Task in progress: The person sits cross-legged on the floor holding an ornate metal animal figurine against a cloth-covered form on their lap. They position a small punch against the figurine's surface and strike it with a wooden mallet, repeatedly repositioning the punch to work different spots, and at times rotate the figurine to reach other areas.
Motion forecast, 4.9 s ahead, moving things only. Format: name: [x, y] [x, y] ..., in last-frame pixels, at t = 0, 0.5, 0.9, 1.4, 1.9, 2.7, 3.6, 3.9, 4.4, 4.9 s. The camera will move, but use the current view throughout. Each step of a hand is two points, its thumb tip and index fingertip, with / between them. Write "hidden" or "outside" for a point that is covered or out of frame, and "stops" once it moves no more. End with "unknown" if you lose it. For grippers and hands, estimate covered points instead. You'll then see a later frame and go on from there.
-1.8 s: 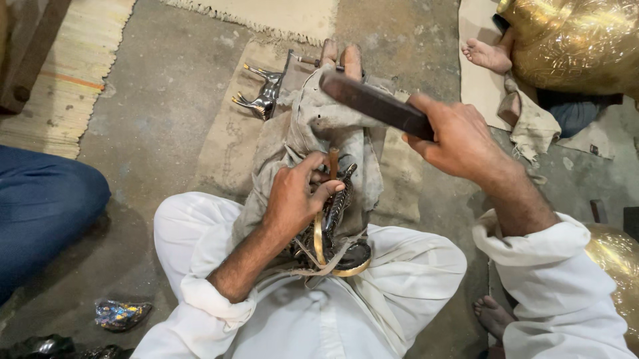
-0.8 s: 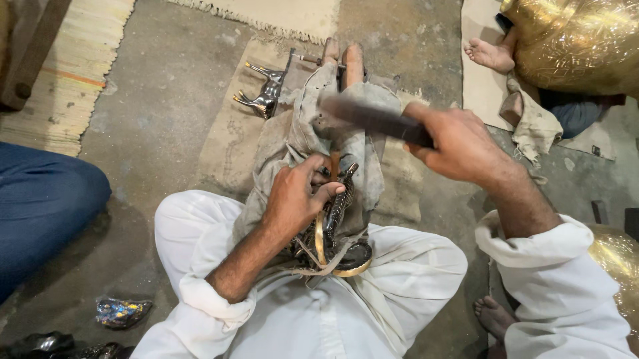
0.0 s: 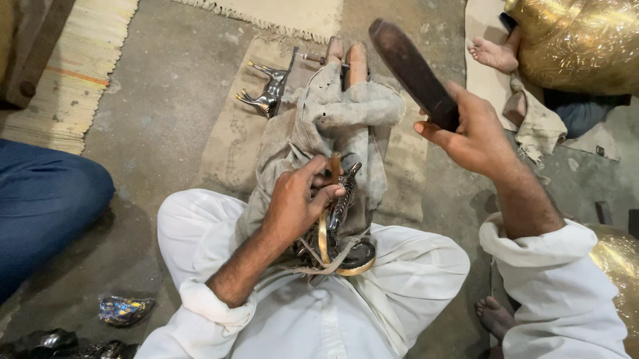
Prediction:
dark wooden mallet: [416, 76] [394, 124] [406, 105] [413, 98] [405, 111] [410, 158] [423, 192] [431, 181] [415, 189] [423, 190]
small orange-brown punch: [335, 168] [339, 172] [343, 170] [342, 172] [339, 172] [303, 170] [353, 190] stops
left hand: [344, 189]/[333, 169] [347, 191]/[339, 169] [346, 193]/[343, 170] [345, 195]/[336, 174] [345, 195]/[335, 178] [316, 190]/[311, 176] [349, 209]/[354, 186] [349, 207]/[356, 182] [349, 209]/[356, 186] [348, 207]/[352, 188]
right hand: [414, 127]/[427, 104] [425, 143]/[430, 124] [429, 150]/[429, 131] [424, 153]/[430, 136] [424, 152]/[428, 135] [407, 195]/[410, 179] [405, 213]/[414, 202] [431, 205]/[450, 188] [436, 215]/[441, 187] [442, 219]/[448, 189]

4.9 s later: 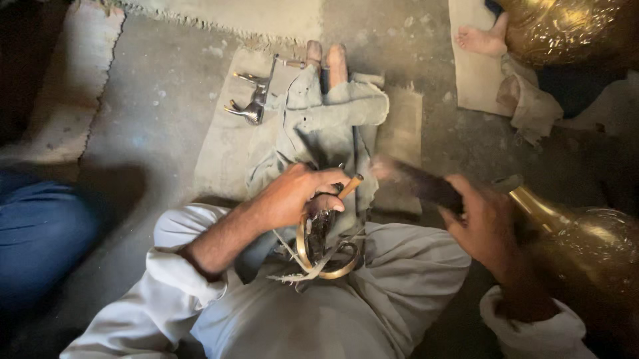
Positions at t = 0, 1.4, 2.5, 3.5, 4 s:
dark wooden mallet: [421, 184] [454, 171] [421, 180] [433, 174] [420, 179]
left hand: [345, 208]/[349, 189] [348, 206]/[349, 186] [344, 202]/[348, 180] [349, 205]/[353, 182] [348, 199]/[353, 176]
right hand: [443, 211]/[446, 181] [436, 191]/[452, 180] [427, 208]/[445, 192] [436, 190]/[447, 170] [447, 202]/[449, 179]

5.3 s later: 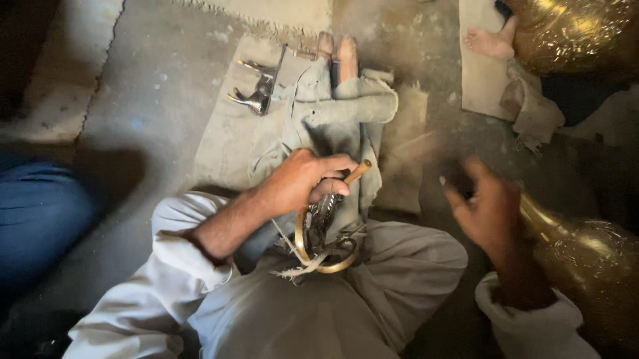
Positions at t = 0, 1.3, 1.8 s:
dark wooden mallet: [444, 165] [450, 167] [423, 178]
right hand: [446, 193]/[462, 166] [442, 182]/[461, 181] [442, 204]/[451, 183]

